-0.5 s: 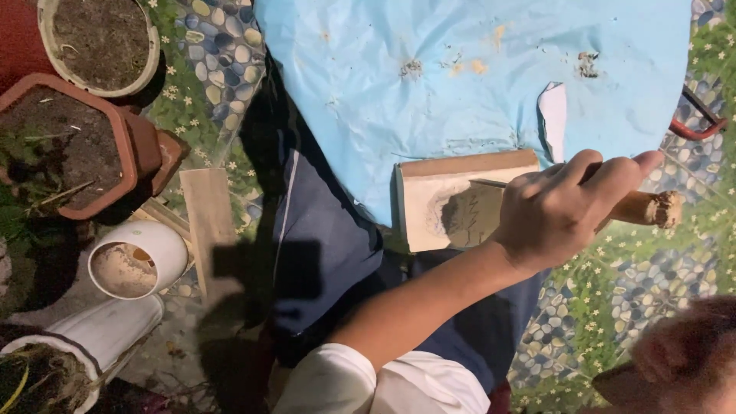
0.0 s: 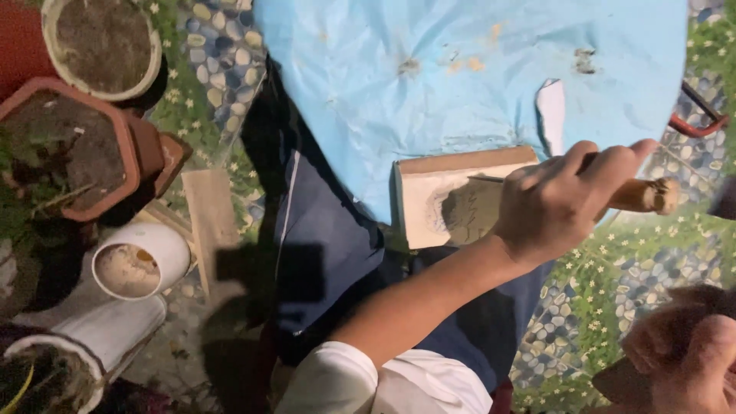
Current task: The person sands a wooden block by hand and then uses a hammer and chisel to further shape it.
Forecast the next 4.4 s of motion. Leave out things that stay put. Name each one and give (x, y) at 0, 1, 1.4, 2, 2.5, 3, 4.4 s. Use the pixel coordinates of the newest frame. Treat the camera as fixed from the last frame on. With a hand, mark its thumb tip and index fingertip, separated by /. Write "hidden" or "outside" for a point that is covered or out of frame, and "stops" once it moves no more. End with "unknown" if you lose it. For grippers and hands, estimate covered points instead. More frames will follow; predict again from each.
wooden-handled chisel: (581, 190) (577, 193) (572, 186) (610, 203) (596, 205) (598, 201) (597, 220)
dark hammer: (722, 270) (710, 260) (712, 273) (695, 334) (702, 347) (702, 365) (680, 187)
left hand: (619, 159)/(640, 138) (611, 162)/(636, 140) (600, 157)/(626, 136) (657, 178)/(680, 156) (641, 173)/(654, 153) (651, 181)/(638, 176) (652, 198)/(641, 169)
right hand: (714, 320)/(682, 297) (701, 308)/(676, 288) (710, 313)/(677, 290) (716, 335)/(680, 313) outside/(720, 324) (706, 347)/(686, 353) (630, 240)/(647, 224)

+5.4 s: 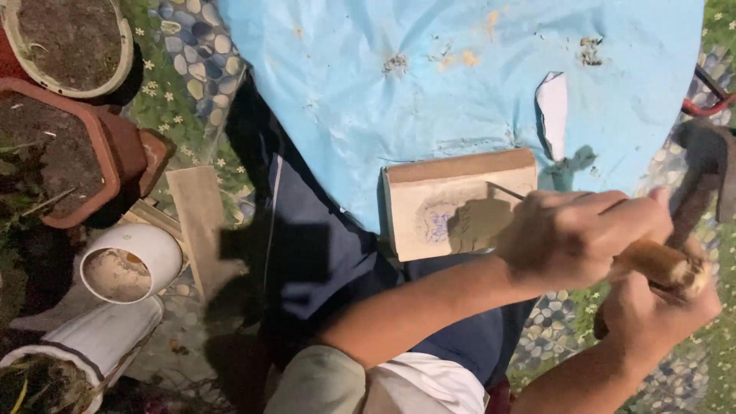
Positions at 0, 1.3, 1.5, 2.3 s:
wooden-handled chisel: (604, 238) (730, 267) (688, 250) (657, 85)
dark hammer: (698, 190) outside outside (703, 80)
left hand: (659, 214)/(653, 209) outside (709, 271)/outside (502, 328)/(499, 301)
right hand: (637, 231)/(655, 230) (711, 319)/outside (687, 298)/(711, 263) (652, 148)/(701, 116)

